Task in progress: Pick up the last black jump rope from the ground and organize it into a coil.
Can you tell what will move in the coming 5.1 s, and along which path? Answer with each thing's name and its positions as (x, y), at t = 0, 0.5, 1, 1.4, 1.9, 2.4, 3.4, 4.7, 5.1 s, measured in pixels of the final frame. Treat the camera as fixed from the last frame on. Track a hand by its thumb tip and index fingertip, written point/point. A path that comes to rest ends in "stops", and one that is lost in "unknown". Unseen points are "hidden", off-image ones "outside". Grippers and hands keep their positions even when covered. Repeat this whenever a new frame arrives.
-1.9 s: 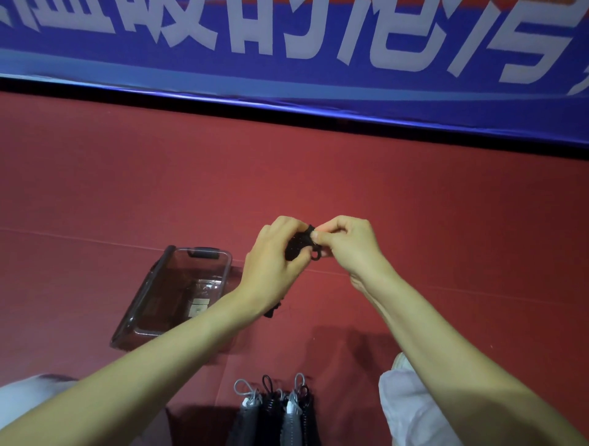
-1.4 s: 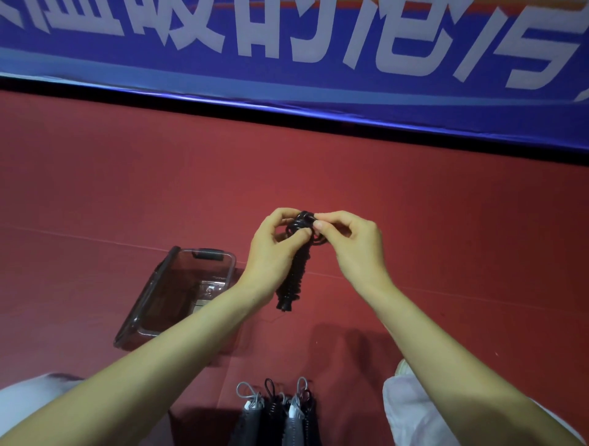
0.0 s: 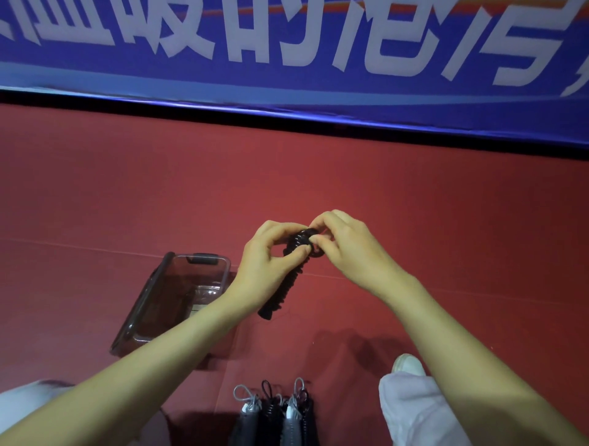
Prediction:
black coiled jump rope: (287, 274) (284, 265) (289, 271) (283, 260) (292, 254) (290, 268) (292, 286) (298, 286) (304, 276)
left hand: (308, 247)/(312, 231) (305, 241)/(298, 230) (305, 245)/(306, 224) (304, 244)/(305, 224) (312, 263)/(305, 237) (321, 245)/(321, 246) (319, 245)/(323, 254) (310, 247)/(313, 250) (297, 260)/(302, 243)
right hand: (313, 235)/(310, 233) (313, 231)/(306, 221) (312, 226)/(316, 233) (316, 222)/(314, 239) (314, 240)/(311, 240) (317, 228)/(314, 234) (315, 221)/(316, 227) (328, 220)/(323, 217) (295, 282)/(297, 238)

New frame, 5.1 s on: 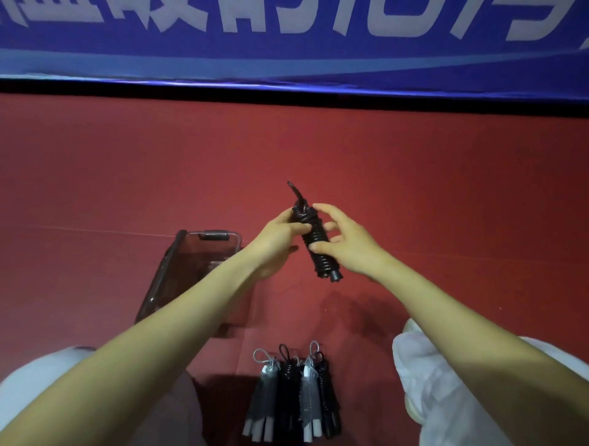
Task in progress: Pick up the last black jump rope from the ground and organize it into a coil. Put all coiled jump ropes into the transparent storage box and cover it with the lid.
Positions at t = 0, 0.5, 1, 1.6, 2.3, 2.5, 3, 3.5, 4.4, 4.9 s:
black coiled jump rope: (317, 241) (301, 306) (279, 391) (281, 393) (199, 271) (194, 271) (203, 275) (202, 278) (200, 285) (200, 285)
gray jump rope with white handles: (310, 400) (310, 400) (306, 396) (307, 387) (220, 265) (210, 263) (214, 279) (213, 280) (216, 283) (216, 283)
left hand: (309, 226)/(313, 209) (297, 297)/(299, 281) (283, 388)/(273, 365) (286, 385)/(273, 363) (204, 263)/(192, 258) (198, 264)/(189, 262) (201, 279)/(194, 273) (195, 282)/(196, 273) (272, 389)/(270, 360) (272, 408)/(264, 381)
right hand: (309, 247)/(308, 204) (298, 319)/(300, 276) (307, 394)/(316, 374) (301, 390)/(321, 370) (219, 269)/(229, 240) (210, 264)/(216, 244) (215, 278)/(218, 263) (217, 280)/(216, 267) (308, 384)/(312, 351) (277, 398)/(295, 365)

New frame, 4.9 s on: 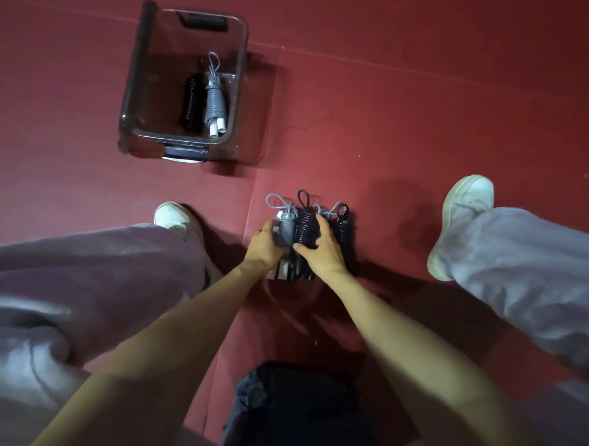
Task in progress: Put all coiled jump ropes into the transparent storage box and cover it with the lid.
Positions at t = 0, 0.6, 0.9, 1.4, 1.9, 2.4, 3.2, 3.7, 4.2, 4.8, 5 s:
gray jump rope with white handles: (283, 241) (257, 120) (179, 66) (192, 85) (201, 93) (205, 97) (199, 93) stops
black coiled jump rope: (306, 239) (291, 118) (230, 45) (208, 77) (227, 83) stops
gray jump rope with white handles: (276, 244) (276, 244) (276, 244) (276, 244) (276, 244) (276, 244) (276, 244) (277, 234) (284, 212) (191, 69) (172, 77)
black coiled jump rope: (345, 241) (345, 241) (345, 241) (345, 241) (345, 241) (345, 241) (345, 241) (338, 242) (345, 220) (263, 60) (232, 52)
left hand: (288, 253)/(279, 226) (256, 131)/(245, 91) (178, 70)/(165, 36) (186, 88)/(174, 64) (191, 95)/(182, 80) (189, 97)/(176, 73) (293, 230)/(280, 201) (281, 246)/(273, 221) (289, 228)/(275, 203) (198, 78)/(184, 56) (182, 86)/(163, 66)
right hand: (293, 245)/(316, 214) (287, 131)/(303, 84) (220, 45)/outside (204, 80)/(201, 52) (222, 93)/(221, 66) (213, 93)/(209, 54) (343, 228)/(361, 198) (326, 259)/(351, 217) (339, 225)/(357, 204) (260, 67)/(275, 24) (218, 55)/(244, 9)

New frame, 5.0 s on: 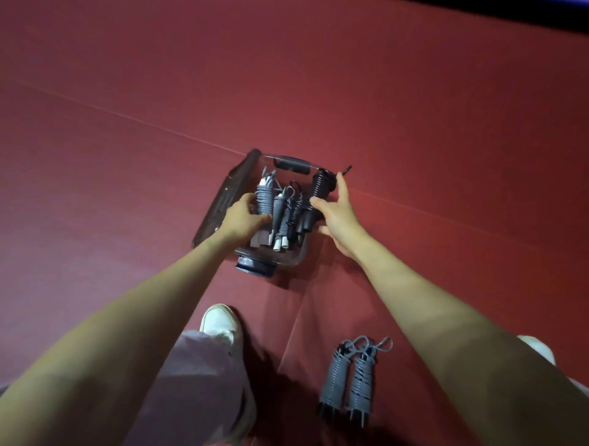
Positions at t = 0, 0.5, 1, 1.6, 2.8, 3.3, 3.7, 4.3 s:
gray jump rope with white handles: (264, 208) (260, 217) (256, 218) (253, 223) (253, 223) (253, 223) hidden hidden
black coiled jump rope: (318, 200) (281, 232) (278, 232) (281, 226) stops
gray jump rope with black handles: (335, 382) (335, 382) (335, 382) (335, 382) (336, 374) (348, 328) (310, 220) (267, 213)
gray jump rope with black handles: (362, 385) (362, 385) (362, 385) (362, 385) (357, 377) (380, 336) (347, 222) (296, 203)
left hand: (273, 218)/(260, 199) (258, 230)/(250, 218) (249, 229)/(251, 220) (282, 240)/(282, 213) (344, 384)/(332, 355) (352, 339)/(340, 308) (314, 221)/(303, 197) (269, 205)/(260, 188)
right hand: (310, 204)/(334, 174) (274, 230)/(283, 209) (274, 240)/(279, 220) (335, 235)/(329, 195) (355, 384)/(368, 348) (384, 341)/(395, 306) (354, 225)/(359, 191) (290, 198)/(293, 173)

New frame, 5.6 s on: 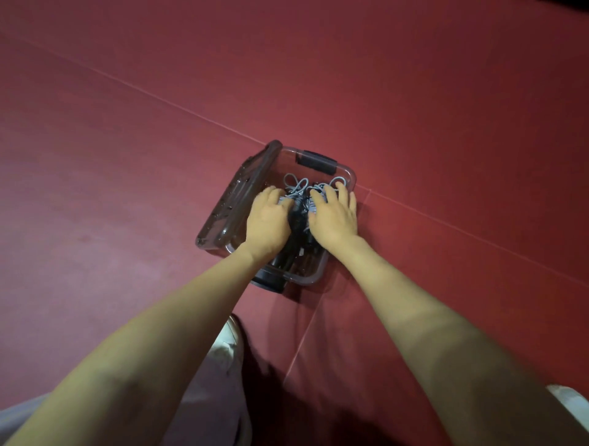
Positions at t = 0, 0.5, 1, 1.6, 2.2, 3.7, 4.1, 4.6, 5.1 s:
transparent storage box: (291, 217) (291, 217) (320, 248) (338, 259) (327, 252) (374, 289) (375, 286) stops
translucent box lid with handle: (237, 195) (240, 198) (288, 205) (332, 241) (323, 241) (375, 280) stops
left hand: (281, 212)/(286, 207) (243, 224)/(242, 198) (278, 260)/(300, 226) (334, 312)/(346, 282) (354, 296)/(338, 258) (328, 293)/(332, 272) (314, 262)/(273, 247) (304, 276)/(304, 242) (380, 310)/(360, 266)
right hand: (314, 210)/(315, 187) (328, 228)/(343, 203) (354, 260)/(370, 239) (402, 245)/(419, 225) (375, 226)/(404, 213) (376, 308)/(387, 280) (364, 306)/(376, 276) (364, 305)/(376, 274) (405, 301)/(422, 274)

